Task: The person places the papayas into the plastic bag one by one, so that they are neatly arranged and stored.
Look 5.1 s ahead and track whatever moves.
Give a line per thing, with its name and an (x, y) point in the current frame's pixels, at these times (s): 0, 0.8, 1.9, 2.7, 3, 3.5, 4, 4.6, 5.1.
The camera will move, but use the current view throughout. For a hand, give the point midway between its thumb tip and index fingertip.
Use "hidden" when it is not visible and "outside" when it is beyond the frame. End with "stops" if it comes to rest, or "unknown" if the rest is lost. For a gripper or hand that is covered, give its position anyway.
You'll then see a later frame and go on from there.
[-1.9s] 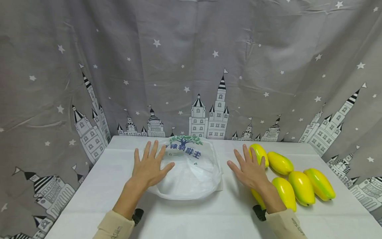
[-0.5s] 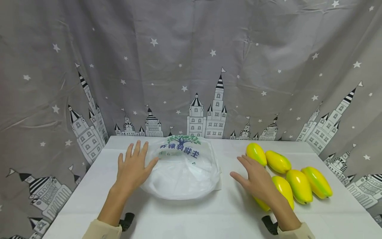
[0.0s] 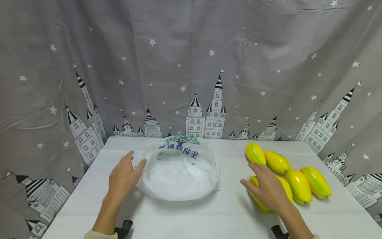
yellow papaya: (259, 195) (259, 195) (257, 190) (245, 177) (238, 172) (226, 170) (204, 167) (184, 161) (177, 156)
right hand: (237, 171) (247, 177) (247, 186) (239, 176) (232, 173) (219, 171) (198, 169) (179, 163) (172, 158)

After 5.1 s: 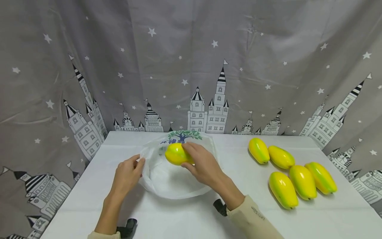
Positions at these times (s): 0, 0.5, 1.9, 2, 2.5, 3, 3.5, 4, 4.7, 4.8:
yellow papaya: (179, 154) (174, 148) (170, 155) (170, 155) (169, 155) (169, 154) (168, 159) (169, 162) stops
right hand: (174, 155) (169, 147) (164, 153) (164, 153) (164, 152) (165, 151) (166, 152) (171, 156) (176, 158) (178, 158)

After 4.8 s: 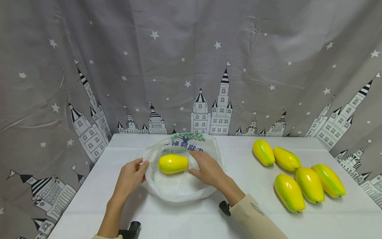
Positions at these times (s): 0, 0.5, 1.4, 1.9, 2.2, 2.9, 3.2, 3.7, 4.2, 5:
right hand: (182, 160) (193, 163) (222, 159) (234, 157) (240, 153) (247, 143) (251, 144) (253, 145) stops

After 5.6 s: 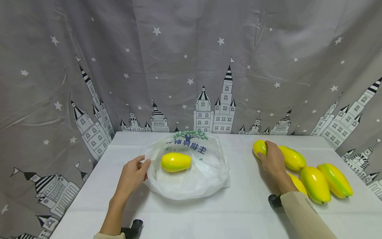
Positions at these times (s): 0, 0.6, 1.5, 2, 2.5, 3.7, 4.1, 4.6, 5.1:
yellow papaya: (262, 150) (257, 151) (245, 151) (231, 154) (219, 157) (179, 176) (175, 178) (175, 171) (177, 163)
right hand: (255, 147) (251, 148) (239, 149) (225, 153) (214, 156) (173, 176) (169, 176) (169, 169) (170, 162)

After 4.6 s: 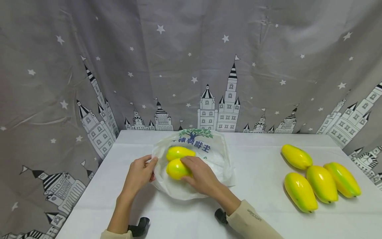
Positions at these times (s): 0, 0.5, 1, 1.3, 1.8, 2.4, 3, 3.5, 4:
yellow papaya: (180, 169) (181, 162) stops
right hand: (174, 168) (175, 161) (175, 160) (175, 159) (177, 159) (177, 159) (179, 159) (184, 159) (199, 159)

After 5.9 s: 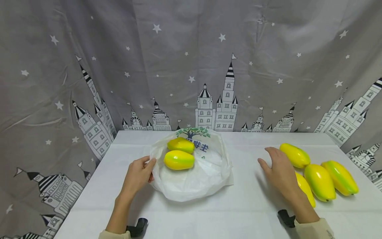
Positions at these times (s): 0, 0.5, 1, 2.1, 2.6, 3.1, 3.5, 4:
yellow papaya: (304, 189) (304, 189) (304, 189) (295, 189) (294, 190) stops
right hand: (255, 154) (268, 160) (273, 169) (281, 180) (280, 181) stops

